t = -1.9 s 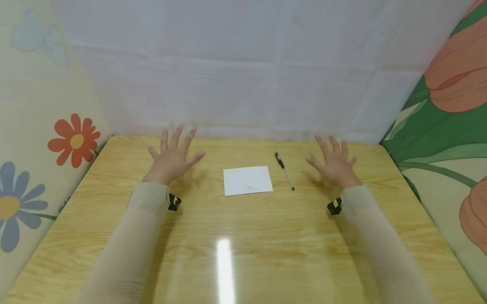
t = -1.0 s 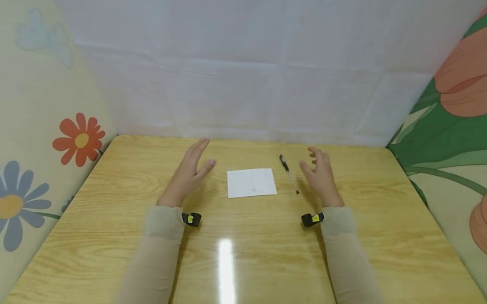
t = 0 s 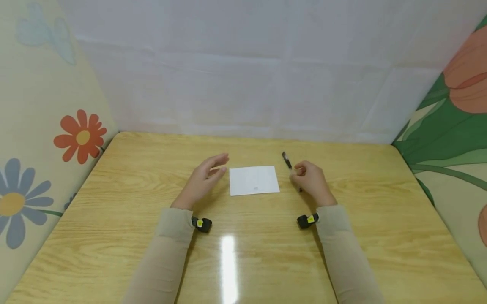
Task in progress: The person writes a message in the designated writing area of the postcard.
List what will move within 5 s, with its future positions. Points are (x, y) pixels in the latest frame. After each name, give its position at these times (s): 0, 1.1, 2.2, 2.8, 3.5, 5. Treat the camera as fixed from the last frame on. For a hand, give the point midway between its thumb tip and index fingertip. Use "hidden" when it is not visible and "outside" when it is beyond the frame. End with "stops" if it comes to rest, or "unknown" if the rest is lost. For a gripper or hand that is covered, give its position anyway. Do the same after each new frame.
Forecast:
clear pen with black grip: (292, 172) (292, 172) (290, 173) (289, 171) (279, 171) (271, 176)
pen cap with black clip: (285, 157) (283, 157) (276, 161) (274, 159) (261, 160) (250, 177)
left hand: (212, 161) (214, 168) (216, 169) (220, 170) (222, 171) (230, 177)
right hand: (277, 171) (278, 174) (274, 172) (274, 170) (267, 171) (258, 172)

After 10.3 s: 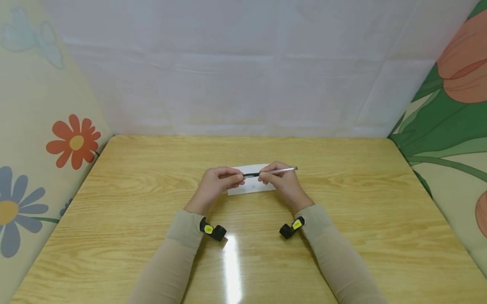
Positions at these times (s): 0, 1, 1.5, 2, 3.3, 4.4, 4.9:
clear pen with black grip: (272, 171) (272, 173) (294, 164) stops
pen cap with black clip: (247, 176) (243, 177) (219, 167) (212, 164) (198, 163) (194, 166) (194, 166)
left hand: (228, 175) (220, 176) (199, 168) (192, 166) (180, 162) (176, 165) (176, 166)
right hand: (246, 173) (248, 172) (270, 162) stops

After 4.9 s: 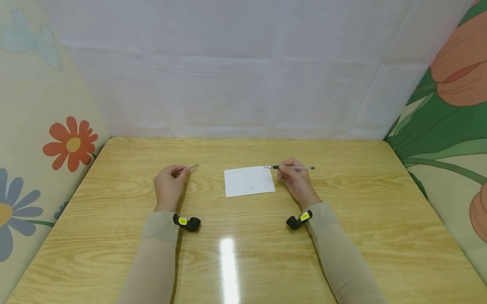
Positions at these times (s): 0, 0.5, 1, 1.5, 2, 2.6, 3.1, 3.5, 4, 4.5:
clear pen with black grip: (289, 167) (289, 168) (289, 167) (289, 168) (288, 168) (288, 168) (288, 168) (286, 170) (279, 171) (273, 170)
left hand: (174, 168) (173, 168) (182, 164) (198, 166) (209, 169) (211, 176) (212, 180) unknown
right hand: (265, 165) (265, 166) (265, 166) (265, 166) (265, 166) (264, 166) (264, 166) (261, 169) (252, 170) (245, 168)

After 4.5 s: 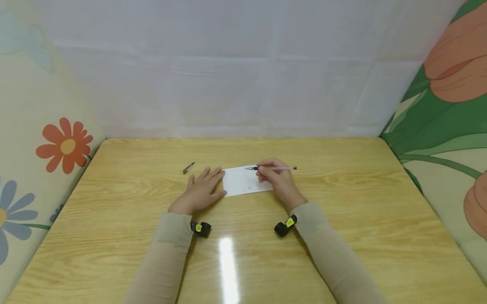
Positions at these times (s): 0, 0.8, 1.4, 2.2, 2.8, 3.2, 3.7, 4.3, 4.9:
clear pen with black grip: (271, 168) (260, 160) (254, 159) (250, 161) stops
right hand: (243, 167) (230, 160) (224, 159) (223, 163) stops

